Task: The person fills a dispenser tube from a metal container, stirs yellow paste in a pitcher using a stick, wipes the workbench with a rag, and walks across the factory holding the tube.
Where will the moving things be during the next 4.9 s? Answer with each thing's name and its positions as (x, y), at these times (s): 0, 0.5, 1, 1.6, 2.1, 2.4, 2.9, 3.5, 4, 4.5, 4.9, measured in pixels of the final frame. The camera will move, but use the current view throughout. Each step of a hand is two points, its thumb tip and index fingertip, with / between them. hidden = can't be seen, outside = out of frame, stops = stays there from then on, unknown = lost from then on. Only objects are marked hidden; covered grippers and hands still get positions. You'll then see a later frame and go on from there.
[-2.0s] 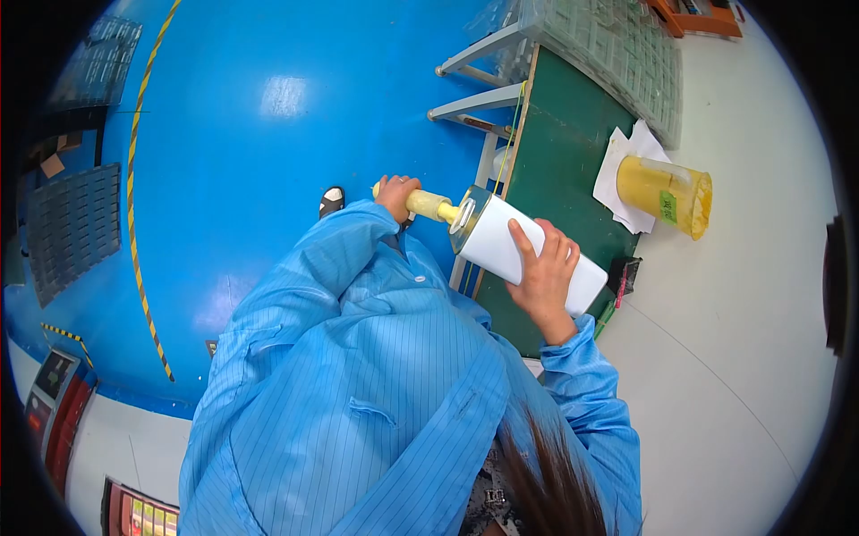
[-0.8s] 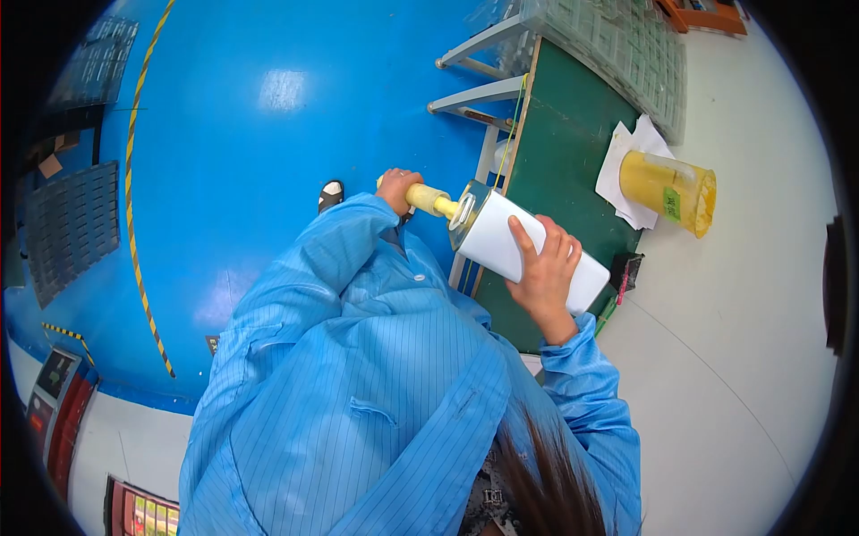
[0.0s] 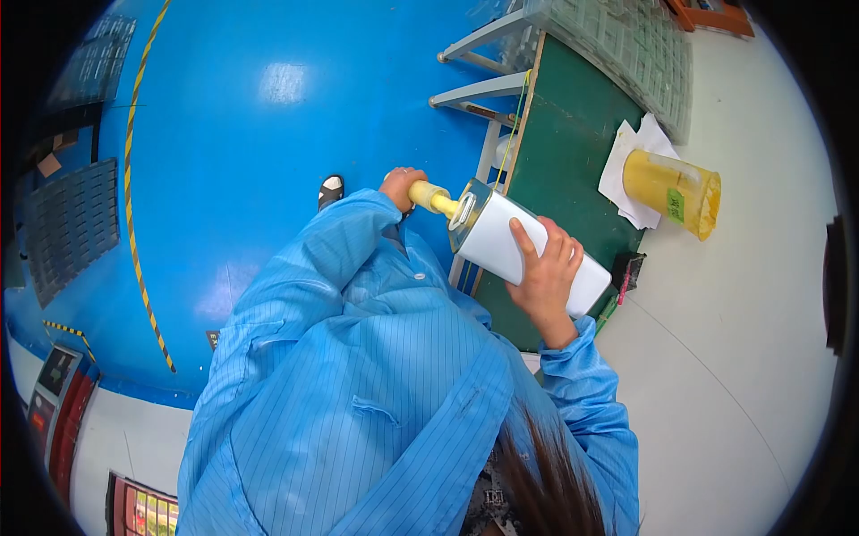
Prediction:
yellow dispenser tube: (423, 193) (426, 195) (430, 196) (434, 198) (434, 198) (444, 205) (487, 230) (522, 240) (507, 230) (506, 232) (520, 245)
rectangular metal can: (525, 247) (527, 247) (528, 244) (528, 244) (526, 243) (531, 247) (566, 272) (604, 283) (590, 287) stops
left hand: (415, 196)/(425, 185) (420, 198)/(429, 186) (425, 202)/(434, 188) (428, 206)/(438, 189) (429, 205)/(437, 190) (442, 209)/(449, 194) (479, 228)/(521, 199) (517, 243)/(562, 220) (503, 240)/(549, 206) (508, 253)/(537, 187) (519, 257)/(556, 213)
right hand: (516, 271)/(513, 221) (518, 273)/(518, 221) (521, 271)/(531, 224) (523, 279)/(545, 228) (485, 265)/(519, 193) (511, 275)/(544, 209) (567, 316)/(617, 261) (602, 330)/(664, 285) (550, 341)/(548, 342) (571, 342)/(574, 345) (573, 347)/(574, 349)

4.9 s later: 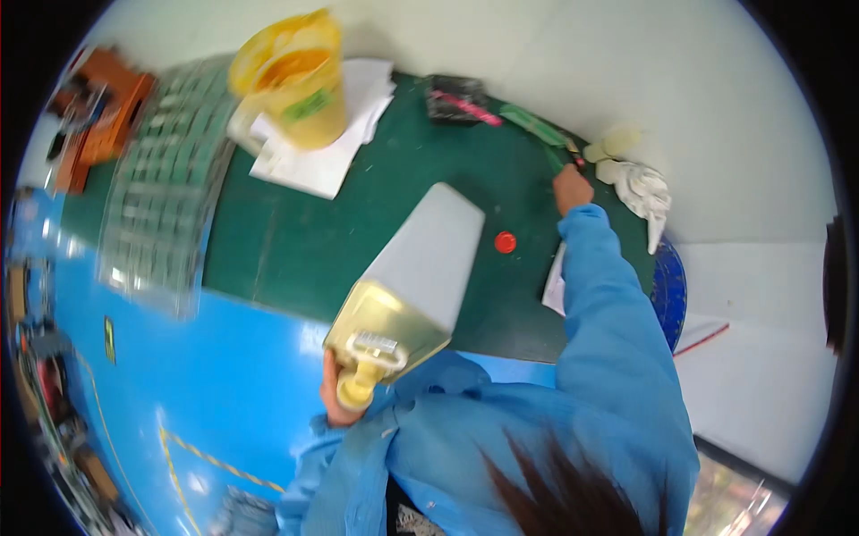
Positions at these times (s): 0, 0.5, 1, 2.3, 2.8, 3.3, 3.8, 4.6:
yellow dispenser tube: (354, 391) (355, 386) (356, 386) (358, 383) (360, 382) (366, 370) (402, 324) (404, 299)
thin green stick: hidden (453, 344) (310, 453) (313, 460) (323, 459) (341, 442) (401, 371) (435, 344)
left hand: (375, 374)/(326, 346) (362, 380)/(326, 351) (356, 384)/(323, 354) (357, 382)/(322, 354) (358, 381)/(322, 354) (372, 369)/(340, 338) (413, 326)/(381, 288) (414, 306)/(382, 251)
right hand: (565, 180)/(568, 176) (498, 349)/(491, 336) (356, 421)/(345, 429) (362, 432)/(346, 442) (372, 434)/(354, 442) (391, 418)/(385, 423) (443, 347)/(447, 342) (464, 324)/(469, 323)

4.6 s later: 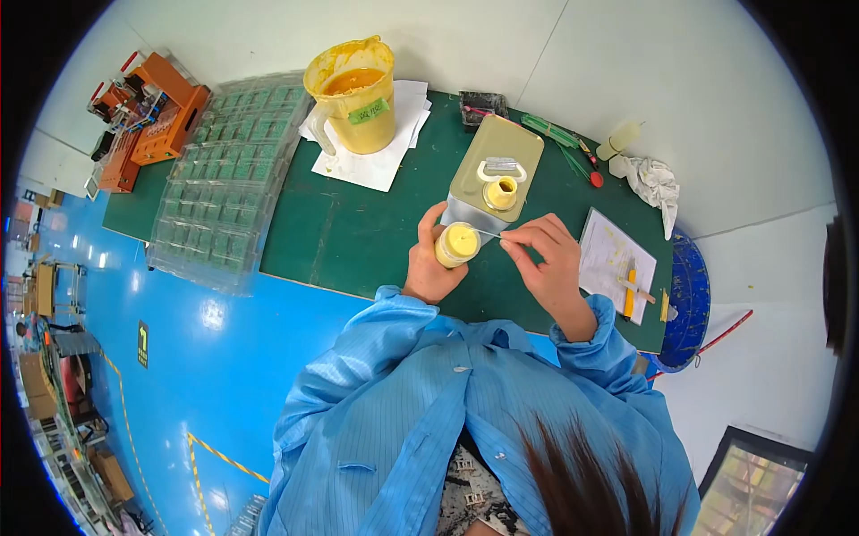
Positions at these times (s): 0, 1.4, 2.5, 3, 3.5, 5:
yellow dispenser tube: (456, 244) (434, 259) (398, 279) (388, 286) (378, 289) (336, 175)
thin green stick: (487, 233) (509, 196) (605, 211) stops
red cap: (536, 230) (536, 230) (536, 230) (537, 227) (558, 172) (512, 185)
left hand: (463, 254)/(440, 203) (453, 272)/(428, 225) (427, 289)/(387, 242) (418, 292)/(375, 250) (413, 291)/(363, 257) (350, 186)/(350, 146)
right hand: (505, 245)/(509, 239) (528, 193)/(528, 189) (607, 217)/(603, 222) (539, 228)/(548, 217) (559, 176)/(559, 159) (502, 195)/(504, 180)

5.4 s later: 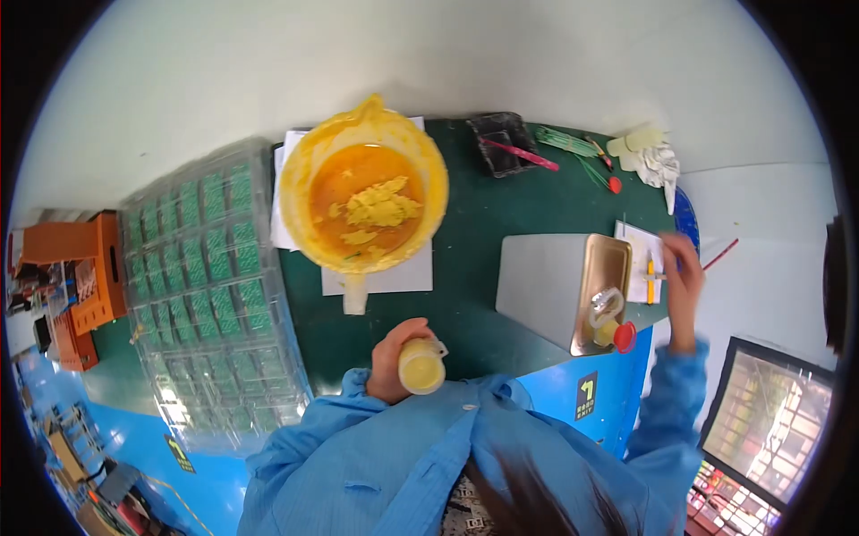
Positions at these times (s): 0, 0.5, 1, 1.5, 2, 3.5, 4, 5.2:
yellow dispenser tube: (421, 366) (424, 368) (448, 375) (457, 386) (392, 384) (365, 375) (364, 378) (462, 432)
thin green stick: (624, 224) (624, 224) (624, 224) (576, 216) (394, 203) (374, 194) (359, 195) (623, 225)
left hand: (440, 360)/(420, 324) (445, 356)/(440, 331) (460, 365)/(452, 332) (470, 370)/(450, 346) (408, 369)/(377, 348) (382, 363)/(348, 338) (382, 365)/(346, 340) (479, 416)/(449, 402)
right hand: (663, 253)/(663, 240) (597, 195)/(597, 200) (630, 251)/(631, 252) (632, 212)/(634, 214) (437, 188)/(422, 188) (380, 177)/(380, 178) (364, 184)/(366, 187) (628, 232)/(625, 230)

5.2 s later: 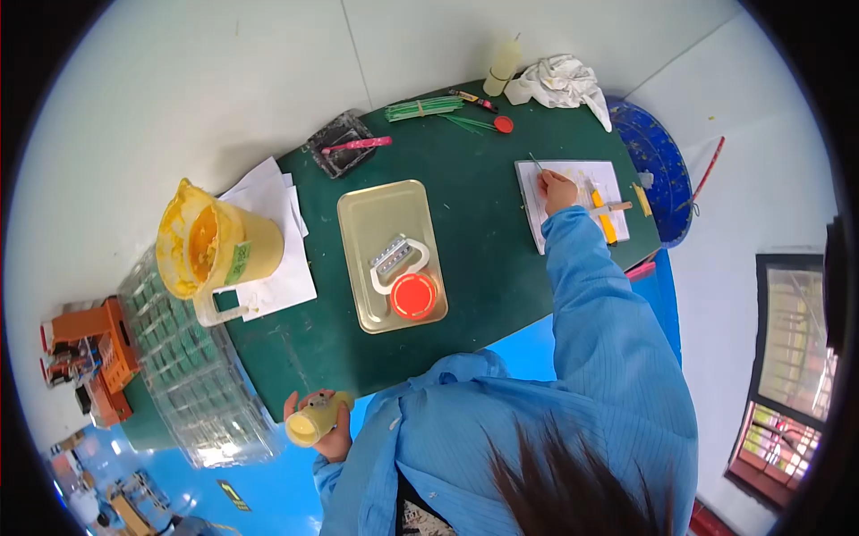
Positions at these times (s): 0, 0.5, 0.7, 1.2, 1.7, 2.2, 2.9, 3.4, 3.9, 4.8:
yellow dispenser tube: (317, 419) (340, 477) (350, 503) (377, 522) (401, 454) (414, 406) (403, 400) (398, 397) (399, 403) outside
white plastic jug: hidden hidden hidden (369, 282) (369, 282) (375, 270) (380, 254) (381, 244) (389, 252) (353, 499)
white jug cap: hidden hidden hidden hidden (354, 285) (362, 263) (366, 235) (371, 223) (382, 235) (317, 514)
left hand: (341, 406)/(293, 391) (355, 460)/(313, 462) (359, 488)/(325, 491) (375, 511)/(362, 513) (402, 446)/(390, 449) (416, 399)/(405, 401) (405, 391)/(393, 395) (400, 389)/(388, 392) (400, 397)/(389, 400) (364, 531)/outside
right hand: (543, 169)/(542, 168) (404, 456)/(403, 455) outside (390, 462)/(397, 464) (419, 325)/(426, 325) (374, 252)/(374, 236) (348, 255)/(349, 241) (383, 229)/(389, 225) (393, 241)/(399, 236) (344, 526)/(352, 511)

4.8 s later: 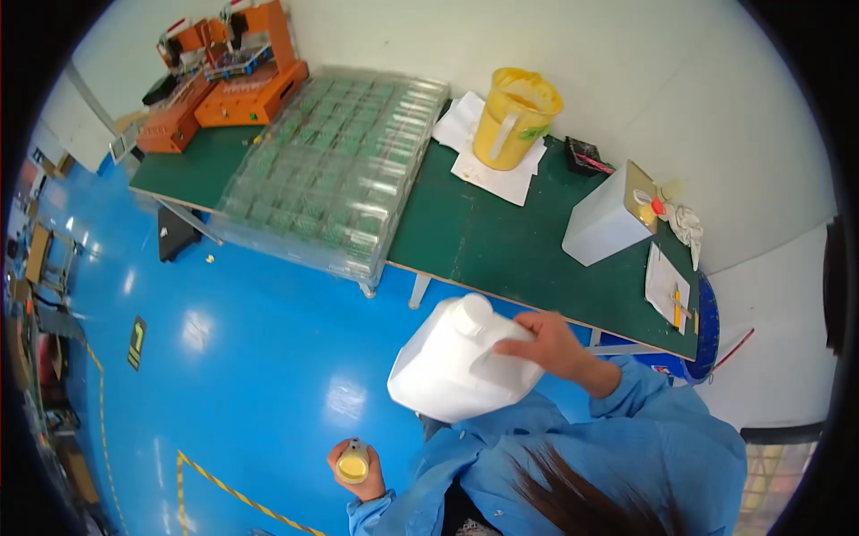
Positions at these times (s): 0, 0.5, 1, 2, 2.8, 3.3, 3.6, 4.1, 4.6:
yellow dispenser tube: (353, 462) (346, 332) (376, 189) (391, 169) (399, 164) (408, 161) (412, 167) (406, 167) (416, 169)
white plastic jug: (463, 362) (533, 218) stops
white jug cap: (471, 314) (539, 169) hidden hidden hidden hidden hidden (632, 229) hidden
left hand: (372, 448)/(346, 444) (383, 317)/(345, 300) (405, 202)/(389, 171) (415, 188)/(405, 156) (423, 183)/(414, 150) (435, 179)/(427, 149) (438, 184)/(430, 153) (431, 184)/(423, 153) (441, 188)/(436, 156)
right hand: (497, 349)/(507, 343) (550, 200)/(554, 209) (534, 161)/(563, 165) (545, 165)/(553, 151) (551, 179)/(546, 160) (556, 157)/(554, 144) (547, 174)/(549, 160) (617, 233)/(641, 233) (590, 260)/(615, 260)

